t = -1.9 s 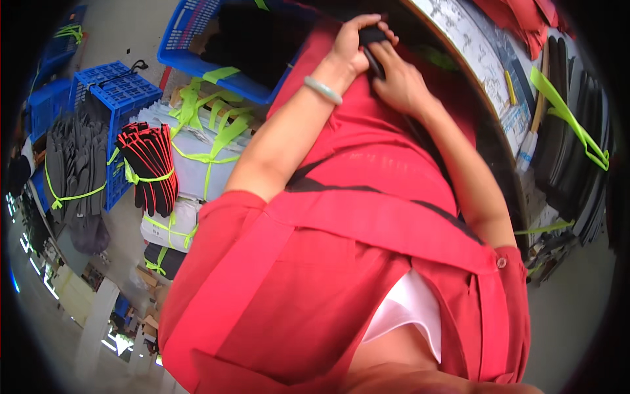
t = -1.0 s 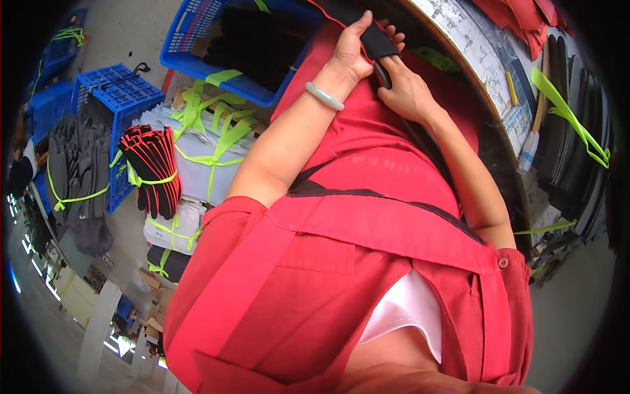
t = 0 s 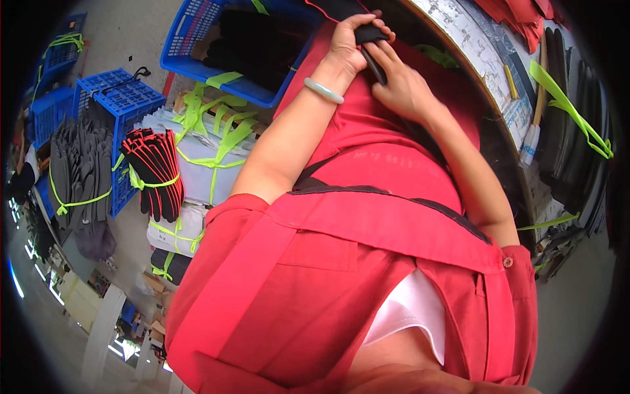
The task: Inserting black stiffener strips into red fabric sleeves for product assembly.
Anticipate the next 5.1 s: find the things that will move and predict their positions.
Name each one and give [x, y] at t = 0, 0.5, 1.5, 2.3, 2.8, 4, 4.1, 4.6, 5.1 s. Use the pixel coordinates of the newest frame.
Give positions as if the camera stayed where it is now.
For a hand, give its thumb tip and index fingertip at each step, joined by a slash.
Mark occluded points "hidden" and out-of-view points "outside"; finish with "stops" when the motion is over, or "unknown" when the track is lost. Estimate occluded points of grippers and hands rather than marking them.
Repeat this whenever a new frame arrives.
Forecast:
black fabric sleeve with red backing: [356, 16] [372, 28] [371, 24] [368, 20] [367, 18] [366, 20] [366, 23] [376, 33] [370, 31]
dark gray stiffener strip: [380, 75] [380, 66] [387, 75] [381, 65] [376, 58] [375, 68] [372, 71] [386, 77] [372, 59]
left hand: [373, 15]/[376, 18] [374, 9]/[380, 18] [377, 9]/[383, 16] [378, 10]/[386, 16] [375, 9]/[382, 15] [368, 3]/[377, 11] [366, 6]/[377, 14] [376, 11]/[389, 19] [376, 18]/[382, 21]
right hand: [380, 84]/[369, 50] [381, 73]/[374, 47] [390, 86]/[379, 52] [386, 73]/[375, 40] [380, 66]/[375, 50] [397, 85]/[377, 54] [392, 78]/[372, 48] [399, 79]/[381, 55] [385, 56]/[372, 44]

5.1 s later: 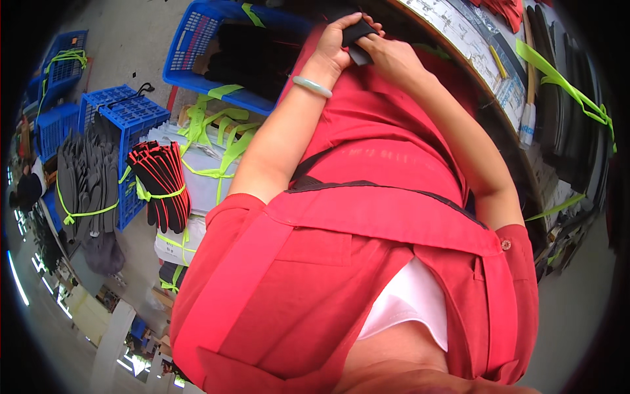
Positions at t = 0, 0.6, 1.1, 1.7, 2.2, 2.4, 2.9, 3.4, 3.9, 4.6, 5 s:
black fabric sleeve with red backing: [354, 30] [348, 33] [275, 10] [404, 27] [449, 21] [386, 29] [284, 10] [274, 12] [302, 16] [291, 28] [304, 35]
left hand: [358, 17]/[364, 19] [344, 17]/[357, 17] [310, 32]/[319, 29] [407, 89]/[410, 105] [378, 97]/[378, 115] [390, 67]/[391, 65] [350, 30]/[361, 37] [331, 40]/[330, 36] [364, 77]/[366, 75] [292, 9]/[290, 3] outside
right hand: [371, 51]/[358, 42] [370, 60]/[353, 52] [364, 64]/[355, 50] outside outside outside [385, 43]/[378, 23] [361, 90]/[374, 105] [358, 44]/[362, 48] [370, 78]/[378, 85] [381, 81]/[388, 85]

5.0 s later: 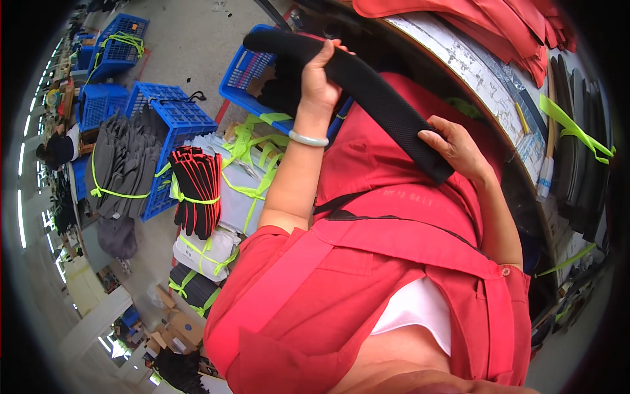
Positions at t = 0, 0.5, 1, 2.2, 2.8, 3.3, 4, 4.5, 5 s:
black fabric sleeve with red backing: [362, 84] [409, 92] [426, 112] [451, 149] [453, 160] [459, 162] [453, 162] [452, 155] [428, 122]
left hand: [336, 44]/[336, 43] [412, 72]/[411, 68] [408, 93]/[412, 84] [401, 98]/[407, 92] [400, 97]/[409, 99] [411, 106]/[411, 109] [391, 91]/[405, 97] [384, 87]/[395, 95] [396, 98]/[397, 96]
right hand: [420, 133]/[426, 137] [423, 86]/[425, 80] [426, 89]/[427, 92] [411, 87]/[412, 92] [406, 85]/[405, 93] [395, 85]/[402, 97] [404, 91]/[403, 99] [402, 91]/[399, 96] [413, 78]/[410, 89]

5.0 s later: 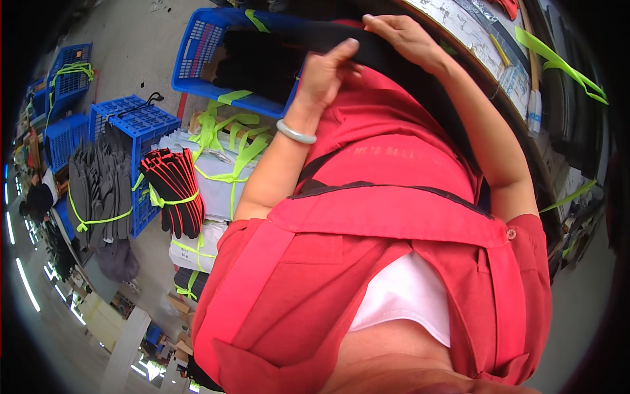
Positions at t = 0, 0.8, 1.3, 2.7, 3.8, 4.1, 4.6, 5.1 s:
black fabric sleeve with red backing: [394, 64] [296, 14] [277, 22] [291, 30] [306, 51] [299, 39] [298, 17] [295, 14]
left hand: [352, 44]/[353, 42] [353, 41]/[354, 37] [316, 17]/[329, 17] [248, 17]/[265, 15] [224, 38]/[238, 34] [281, 25]/[290, 23] [353, 50]/[356, 45] [362, 68]/[368, 65]
right hand: [366, 20]/[366, 33] [364, 54]/[372, 61] [377, 41]/[368, 39] [388, 55]/[381, 52] [395, 67]/[386, 59] [379, 60]/[374, 70] [358, 52]/[363, 56] [364, 50]/[367, 48]

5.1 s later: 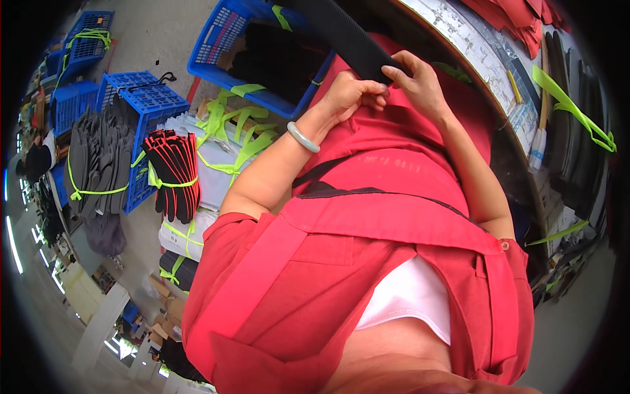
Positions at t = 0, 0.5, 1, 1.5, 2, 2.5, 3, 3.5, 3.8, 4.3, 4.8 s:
black fabric sleeve with red backing: [327, 20] [325, 9] outside outside [398, 38] [403, 62] [425, 97] [464, 94] outside outside [324, 32]
left hand: [382, 84]/[387, 82] [390, 91]/[393, 92] outside outside [386, 23]/[383, 12] [382, 41]/[382, 33] [363, 39]/[365, 30] [366, 84]/[368, 79] [342, 43]/[339, 39] [370, 33]/[373, 36] [332, 24]/[335, 26]
right hand: [386, 67]/[389, 65] [403, 67]/[401, 63] unknown

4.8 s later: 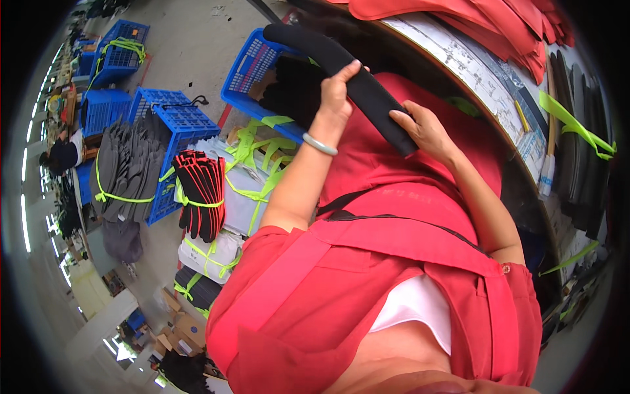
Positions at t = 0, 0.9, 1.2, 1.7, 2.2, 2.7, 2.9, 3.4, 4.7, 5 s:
black fabric sleeve with red backing: [349, 74] [322, 97] [305, 96] [276, 98] hidden hidden hidden hidden hidden hidden
red fabric sleeve: hidden hidden hidden hidden outside outside outside [456, 100] [444, 108] hidden
left hand: [357, 65]/[359, 66] [311, 81]/[324, 80] [345, 109]/[347, 106] [325, 156]/[327, 156] [337, 138]/[339, 135] [367, 81]/[367, 75] [450, 51]/[458, 56] [400, 34]/[414, 35] [404, 29]/[409, 27] unknown
right hand: [392, 114]/[403, 121] [371, 112]/[378, 109] [360, 89]/[364, 85] [352, 103]/[350, 100] [443, 88]/[443, 80] [519, 33]/[519, 21] [464, 62]/[467, 50] [495, 165]/[494, 152] [566, 208]/[577, 199] [579, 196]/[584, 191]

